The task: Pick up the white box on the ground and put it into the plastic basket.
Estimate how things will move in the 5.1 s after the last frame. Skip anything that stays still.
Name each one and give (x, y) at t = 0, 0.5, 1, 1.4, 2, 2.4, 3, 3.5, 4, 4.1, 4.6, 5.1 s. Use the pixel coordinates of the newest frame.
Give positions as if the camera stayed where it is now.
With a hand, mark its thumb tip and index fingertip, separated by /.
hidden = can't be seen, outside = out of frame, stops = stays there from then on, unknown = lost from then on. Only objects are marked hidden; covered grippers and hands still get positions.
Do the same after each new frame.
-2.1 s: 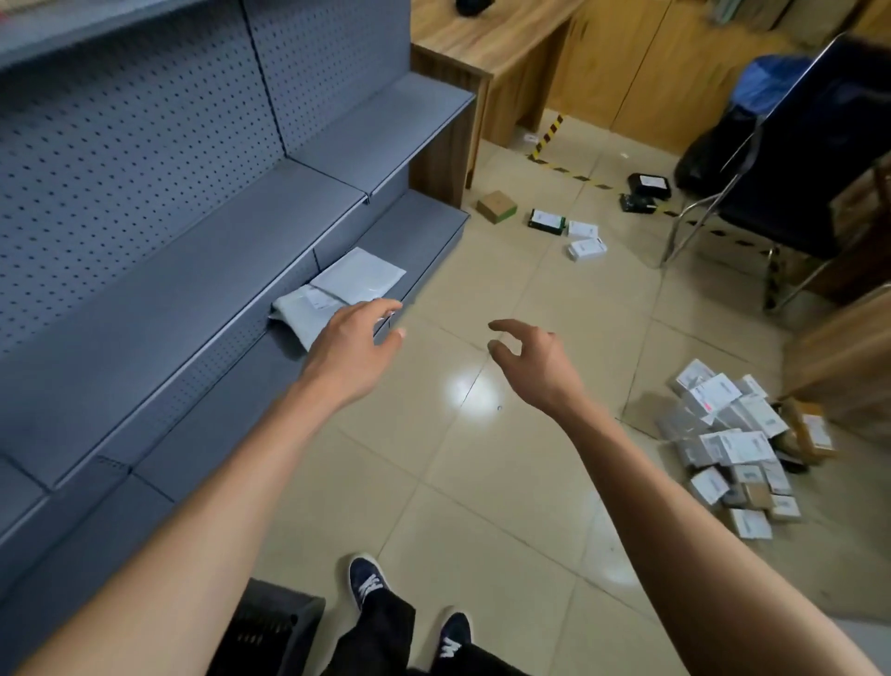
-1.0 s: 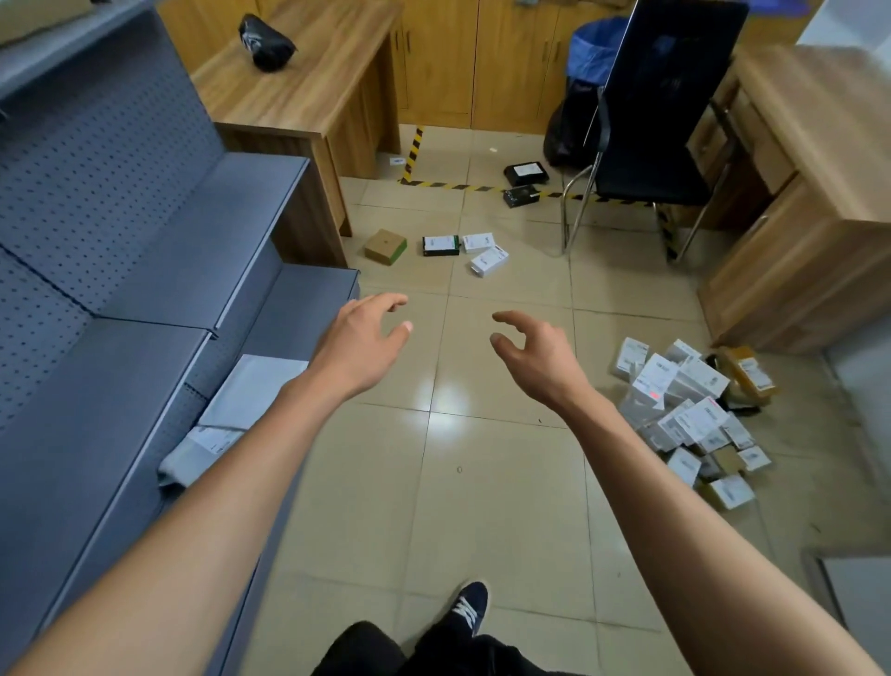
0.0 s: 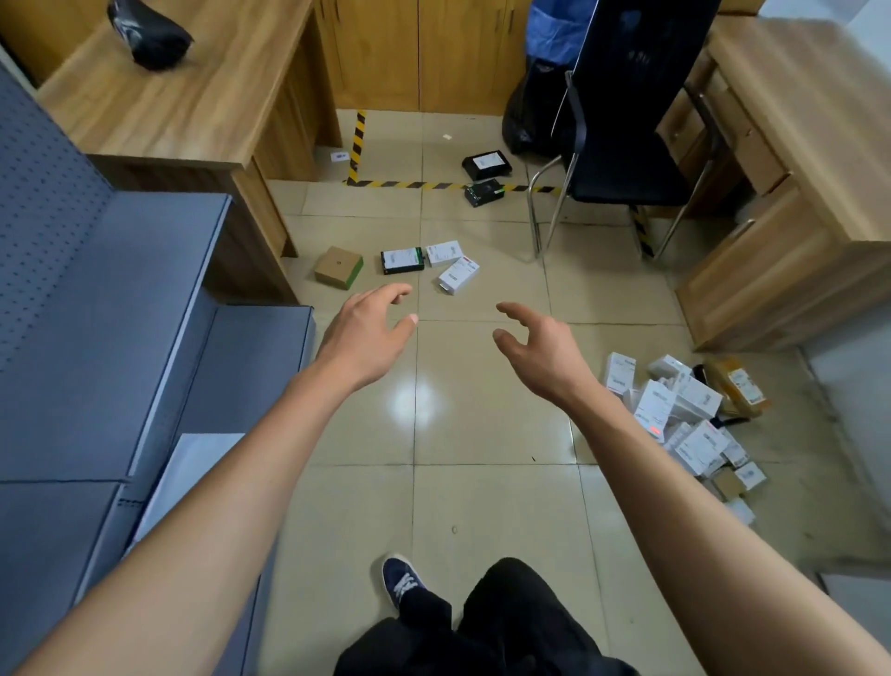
left hand: (410, 311)/(407, 283) (463, 202)/(459, 186) (451, 150)/(447, 141) (447, 111)/(443, 103) (456, 89)/(448, 86) (422, 100)/(414, 98) (397, 134)/(393, 133) (416, 169)/(415, 167) (420, 215)/(419, 213) (417, 219)/(416, 218) (410, 236)/(410, 232) (405, 262)/(406, 248)
right hand: (503, 330)/(501, 305) (533, 229)/(531, 215) (514, 165)/(511, 157) (504, 122)/(502, 118) (504, 103)/(498, 100) (469, 114)/(462, 114) (438, 138)/(436, 139) (451, 174)/(450, 176) (447, 221)/(445, 222) (447, 230)/(445, 230) (450, 250)/(451, 248) (447, 270)/(466, 265)

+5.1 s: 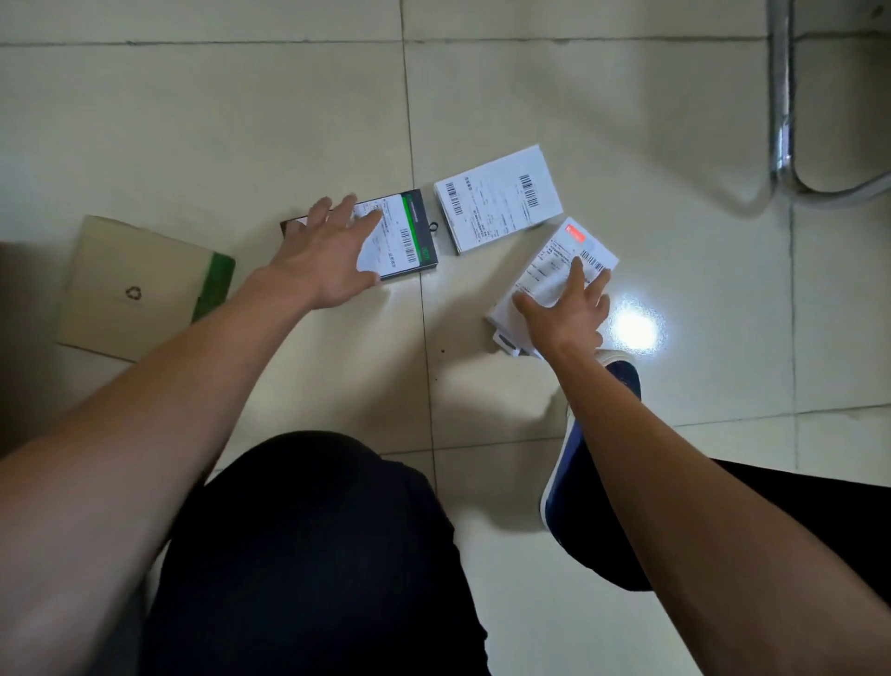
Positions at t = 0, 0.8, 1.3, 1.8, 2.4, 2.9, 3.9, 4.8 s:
black box with green stripe and white label: (369, 240) (370, 243) (372, 242) outside hidden hidden hidden hidden
white box with red mark and hang tab: (555, 283) (560, 281) (565, 281) (753, 73) hidden hidden hidden hidden
left hand: (373, 275)/(368, 206) (357, 299)/(345, 222) (354, 307)/(335, 223) (405, 160)/outside unknown
right hand: (517, 293)/(577, 261) (503, 325)/(559, 274) (514, 329)/(564, 283) (643, 197)/(711, 98) unknown

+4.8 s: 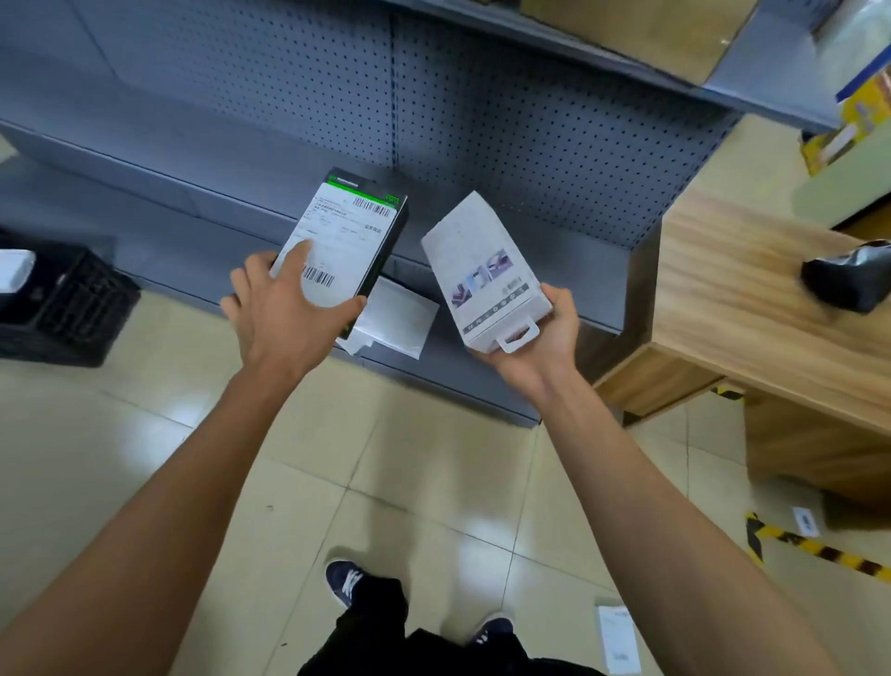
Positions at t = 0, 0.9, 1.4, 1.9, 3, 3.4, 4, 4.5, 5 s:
black box with green stripe and white label: (341, 241) outside outside outside outside outside outside outside outside
white box with red mark and hang tab: (486, 273) (145, 177) outside outside outside outside outside outside outside
left hand: (364, 296)/(303, 241) (53, 260)/outside outside outside outside outside outside outside outside
right hand: (525, 289)/(497, 279) (148, 220)/(153, 184) (16, 201)/(4, 167) outside outside outside outside outside outside

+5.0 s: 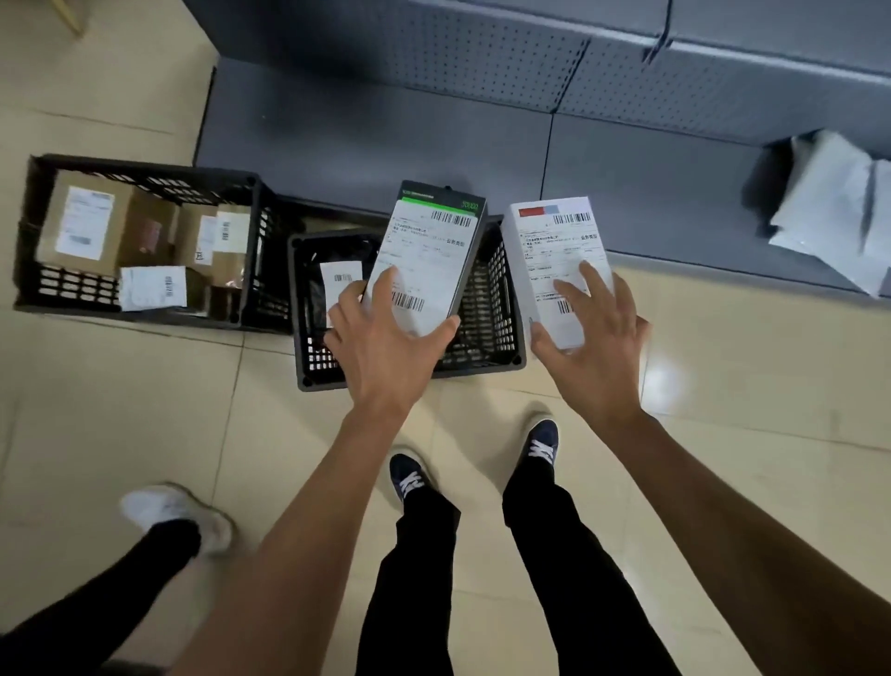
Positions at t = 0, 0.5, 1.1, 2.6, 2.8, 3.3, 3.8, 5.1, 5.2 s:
black box with green stripe and white label: (425, 258) (463, 272) (471, 275) (479, 323) (479, 323) (479, 323) (484, 322) (473, 313) (473, 318)
white box with red mark and hang tab: (558, 273) (550, 285) (535, 264) (489, 281) (492, 281) (486, 278) (481, 275) (485, 287) (485, 286)
left hand: (455, 315)/(390, 273) (482, 313)/(437, 281) (495, 303)/(457, 283) (452, 308)/(455, 297) (446, 310)/(455, 299) (455, 307)/(458, 301) (478, 325)/(480, 317) (473, 336)/(461, 320) (469, 336)/(460, 332)
right hand: (535, 325)/(556, 289) (529, 321)/(547, 296) (521, 292)/(535, 271) (485, 302)/(493, 278) (486, 299)/(494, 276) (479, 296)/(487, 272) (474, 294)/(482, 270) (483, 299)/(489, 278) (484, 299)/(490, 278)

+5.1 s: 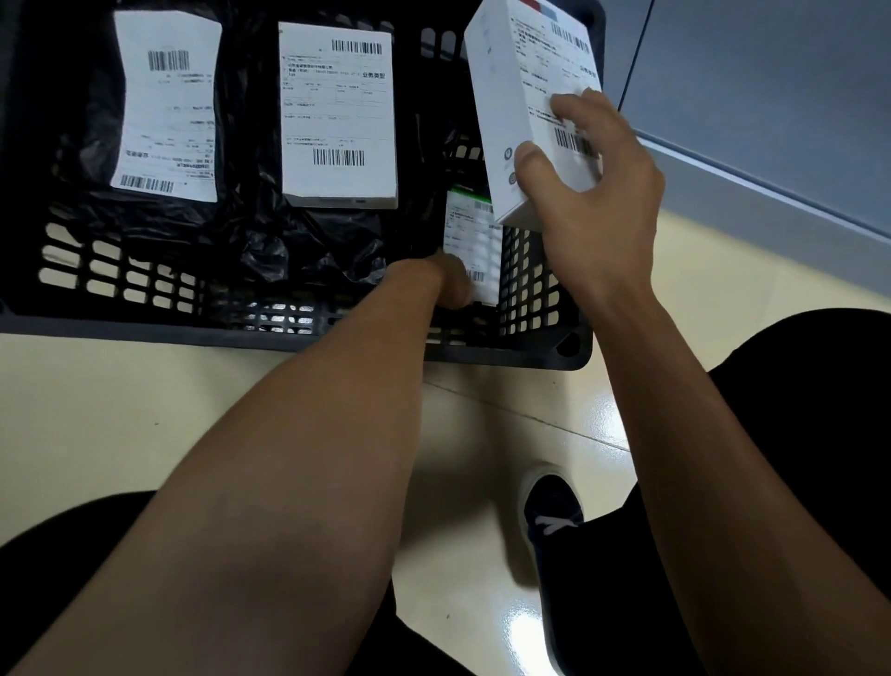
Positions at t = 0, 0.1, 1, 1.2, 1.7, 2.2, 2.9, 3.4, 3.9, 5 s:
black box with green stripe and white label: (473, 245) (471, 253) (451, 284) (451, 284) (451, 284) hidden hidden hidden hidden hidden
white box with red mark and hang tab: (539, 107) (539, 105) (503, 153) (483, 193) (475, 209) (475, 239) (475, 229) (487, 213) (487, 213) hidden
left hand: (463, 294)/(444, 265) (456, 291)/(438, 285) (417, 250)/(442, 256) (398, 235)/(433, 238) (424, 234)/(454, 238) (430, 249)/(456, 257) (446, 234)/(459, 250) (420, 221)/(440, 226) unknown
right hand: (528, 144)/(549, 99) (531, 145)/(551, 101) (454, 201)/(468, 156) (440, 230)/(459, 188) (442, 262)/(466, 207) (459, 288)/(455, 268) (469, 272)/(464, 251) (521, 206)/(496, 174) unknown

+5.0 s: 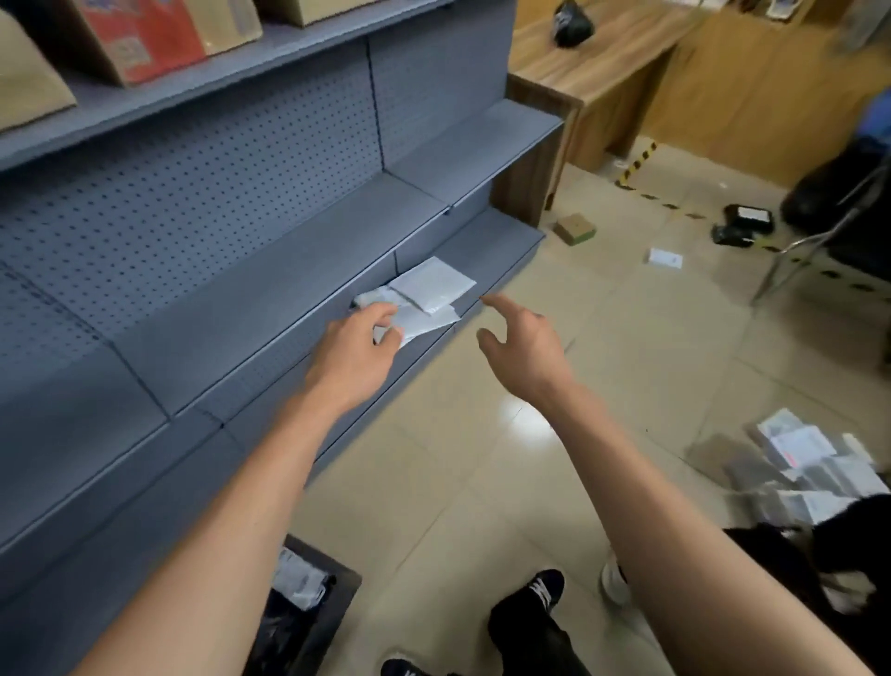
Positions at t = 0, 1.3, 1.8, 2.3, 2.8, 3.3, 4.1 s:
left hand: (395, 325)/(396, 309) (665, 164)/(664, 161) (729, 147)/(728, 146) (737, 115)/(734, 117) (752, 82)/(750, 84) (775, 66)/(773, 70) (820, 77)/(820, 86)
right hand: (486, 330)/(486, 299) (724, 200)/(724, 196) (789, 176)/(789, 175) (789, 138)/(787, 140) (791, 102)/(790, 105) (810, 91)/(810, 94) (823, 104)/(823, 112)

